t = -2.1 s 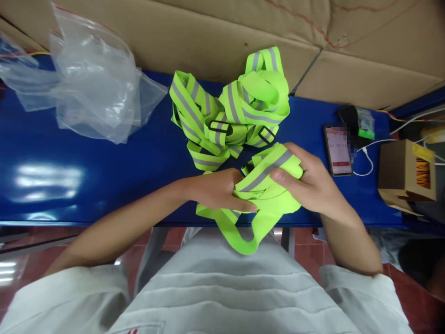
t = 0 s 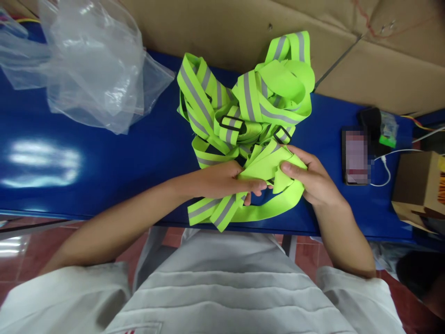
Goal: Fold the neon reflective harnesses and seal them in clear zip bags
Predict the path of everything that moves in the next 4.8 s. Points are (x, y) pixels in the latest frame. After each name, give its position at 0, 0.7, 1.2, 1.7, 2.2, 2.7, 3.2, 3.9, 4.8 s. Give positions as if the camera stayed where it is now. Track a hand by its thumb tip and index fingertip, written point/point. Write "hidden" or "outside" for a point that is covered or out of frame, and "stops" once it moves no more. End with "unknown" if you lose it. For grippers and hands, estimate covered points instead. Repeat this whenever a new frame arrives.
neon reflective harness: (264, 176) (262, 169) (266, 174) (263, 174) (257, 169) (257, 170) (252, 178) (258, 176) (261, 180)
left hand: (270, 187)/(255, 202) (273, 184)/(257, 191) (273, 195)/(267, 186) (277, 191)/(270, 178) (269, 175)/(265, 168) (270, 174)/(269, 163) (272, 194)/(270, 170) (270, 202)/(273, 179) (270, 209)/(271, 201)
right hand: (278, 165)/(271, 150) (280, 163)/(279, 144) (276, 177)/(286, 152) (277, 174)/(284, 151) (286, 194)/(281, 202) (267, 185)/(303, 164) (260, 192)/(258, 157) (256, 195)/(257, 140) (271, 185)/(258, 155)

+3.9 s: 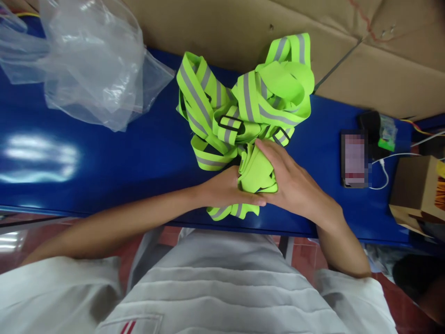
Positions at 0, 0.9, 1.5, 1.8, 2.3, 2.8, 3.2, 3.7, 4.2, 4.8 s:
neon reflective harness: (254, 176) (258, 181) (255, 179) (256, 180) (260, 177) (270, 177) (263, 164) (268, 173) (267, 175) (260, 171)
left hand: (267, 203)/(270, 180) (265, 211)/(267, 203) (267, 185)/(266, 181) (263, 202)/(267, 184) (265, 200)/(265, 182) (270, 196)/(261, 148) (267, 181)/(256, 156) (266, 196)/(266, 167) (268, 195)/(265, 164) (265, 185)/(258, 154)
right hand: (252, 195)/(254, 141) (268, 186)/(255, 156) (265, 171)/(264, 143) (267, 171)/(264, 145) (272, 168)/(266, 147) (294, 164)/(268, 152) (283, 160)/(283, 139) (304, 158)/(297, 147) (301, 156)/(280, 157) (264, 192)/(267, 148)

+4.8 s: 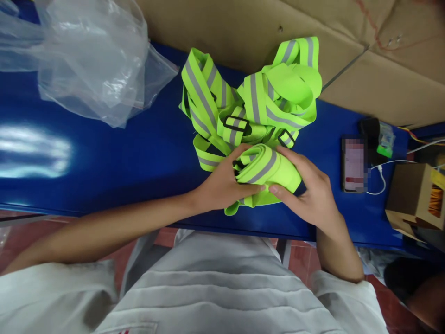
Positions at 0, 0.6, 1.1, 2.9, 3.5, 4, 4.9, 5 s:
neon reflective harness: (266, 173) (269, 180) (275, 173) (285, 173) (289, 155) (291, 154) (260, 201) (260, 204)
clear zip bag: (96, 54) (96, 54) (96, 54) (96, 54) (96, 54) (144, 110) (221, 200) (229, 201)
left hand: (270, 189)/(263, 157) (274, 210)/(268, 154) (276, 199)/(269, 184) (276, 195)/(276, 154) (162, 71)/(160, 29) unknown
right hand: (270, 195)/(275, 151) (273, 176)/(282, 178) (288, 166)/(281, 159) (268, 190)/(260, 173) (285, 164)/(280, 155) (287, 163)/(285, 155) (261, 213)/(264, 205) (262, 215)/(263, 206)

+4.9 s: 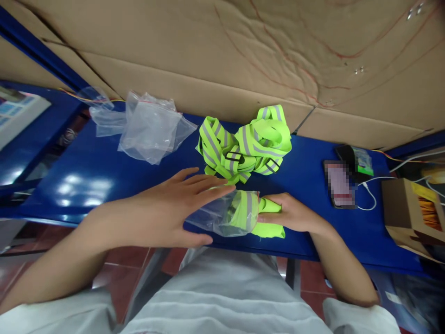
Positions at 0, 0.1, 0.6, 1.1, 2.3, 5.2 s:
neon reflective harness: (254, 213) (254, 216) (255, 211) (251, 208) (227, 193) (237, 222)
clear zip bag: (222, 212) (229, 214) (217, 199) (219, 201) (231, 194) (240, 223)
left hand: (212, 228)/(239, 192) (213, 227)/(241, 193) (238, 212)/(252, 187) (241, 225)/(254, 187) (257, 224)/(264, 180) (256, 205)/(270, 199)
right hand: (254, 221)/(260, 219) (254, 222)/(258, 220) (257, 210)/(256, 199) (252, 208)/(248, 197) (249, 213)/(242, 204) unknown

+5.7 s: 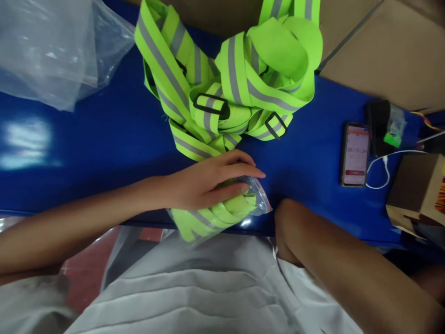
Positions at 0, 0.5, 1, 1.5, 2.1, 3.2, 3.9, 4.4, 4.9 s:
neon reflective harness: (212, 213) (209, 214) (211, 216) (213, 217) (212, 211) (236, 215) (241, 215) (237, 213) (231, 217)
clear zip bag: (218, 212) (214, 213) (217, 213) (218, 215) (215, 206) (237, 209) (242, 209) (237, 206) (231, 212)
left hand: (246, 187)/(266, 177) (247, 188)/(265, 178) (246, 189)/(260, 179) (246, 190)/(256, 181) (240, 186)/(244, 173) (230, 173)/(236, 172) (230, 166)/(225, 155) (236, 173)/(245, 156) (236, 180)/(244, 168)

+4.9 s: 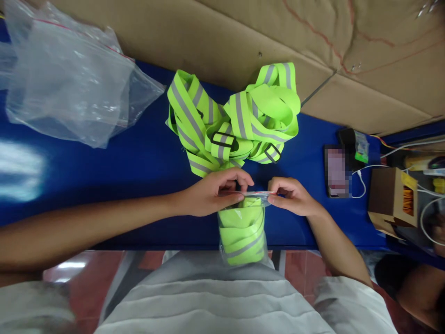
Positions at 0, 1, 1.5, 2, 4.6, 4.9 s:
left hand: (246, 199)/(251, 188) (246, 199)/(255, 194) (247, 196)/(248, 198) (246, 198)/(246, 201) (245, 198)/(244, 201) (247, 196)/(246, 198)
right hand: (266, 201)/(274, 201) (263, 200)/(266, 197) (261, 201)/(262, 198) (258, 200)/(262, 199) (280, 202)/(278, 193) (262, 195)/(266, 199)

